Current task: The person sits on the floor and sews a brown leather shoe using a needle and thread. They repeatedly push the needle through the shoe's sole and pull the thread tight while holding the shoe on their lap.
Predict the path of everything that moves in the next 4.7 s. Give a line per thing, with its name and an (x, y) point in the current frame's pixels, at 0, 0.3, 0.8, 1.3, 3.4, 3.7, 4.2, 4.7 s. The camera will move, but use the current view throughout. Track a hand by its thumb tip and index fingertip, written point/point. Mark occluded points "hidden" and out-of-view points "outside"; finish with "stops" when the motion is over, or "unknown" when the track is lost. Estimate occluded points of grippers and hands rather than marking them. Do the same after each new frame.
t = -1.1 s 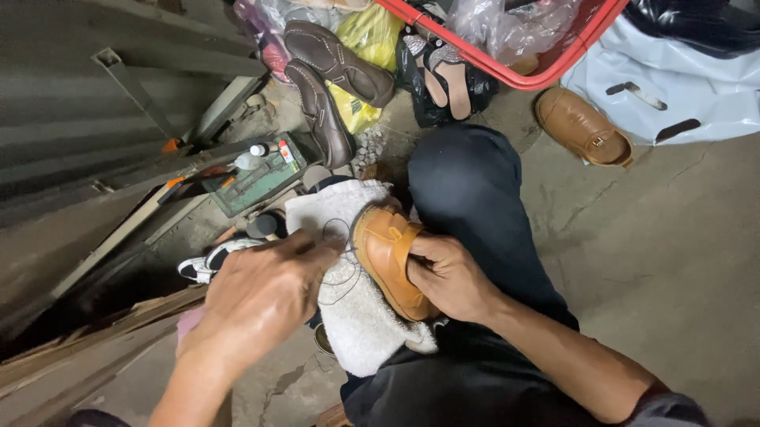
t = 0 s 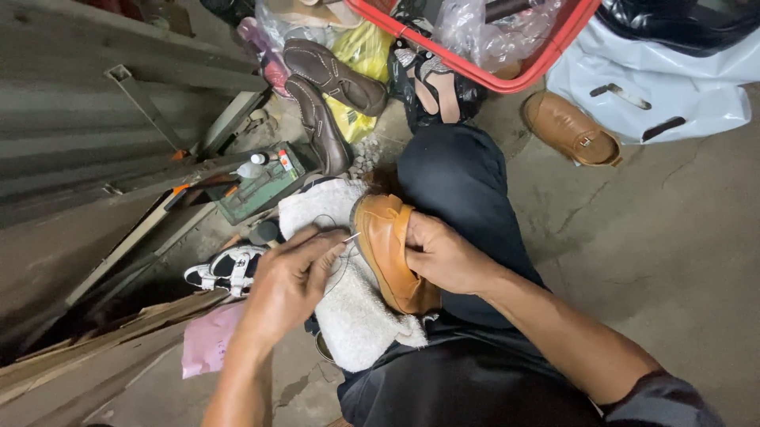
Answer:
tan leather shoe: (391, 254) (384, 249) (379, 241) (393, 250) (393, 250) (393, 250) (400, 241) (399, 253)
dark sewing thread: (336, 247) (333, 234) (330, 239) (325, 239) hidden (329, 247) (340, 265) (340, 271)
left hand: (343, 250)/(359, 246) (342, 245)/(333, 250) (280, 272)/(240, 266) (330, 263)/(311, 217) outside/(197, 425) (334, 274)/(290, 242) (375, 258)/(388, 238) (363, 264)/(363, 243)
right hand: (386, 248)/(373, 238) (402, 230)/(389, 239) (402, 217)/(404, 236) (538, 213)/(535, 185) (456, 267)/(449, 268) (468, 179)/(459, 195) (576, 158)/(572, 165) (551, 205)/(544, 212)

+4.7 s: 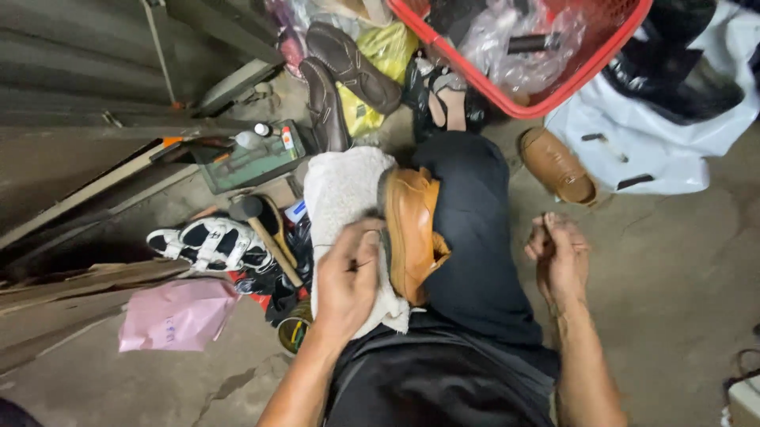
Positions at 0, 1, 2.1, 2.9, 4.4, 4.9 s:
tan leather shoe: (412, 234) (415, 254) (416, 247) (408, 239) (395, 251) (359, 300)
sewing needle (awl): hidden (366, 241) (379, 231) (374, 224) hidden hidden
dark sewing thread: (342, 246) (356, 256) hidden hidden hidden hidden
left hand: (374, 239)/(378, 218) (341, 279)/(353, 249) (311, 278)/(379, 227) (380, 229)/(363, 240) (319, 252)/(328, 242) (307, 288)/(307, 255)
right hand: (546, 216)/(538, 223) (396, 254)/(396, 224) (402, 243)/(406, 241) (391, 251)/(414, 247) (389, 292)/(385, 274) (318, 340)/(309, 312)

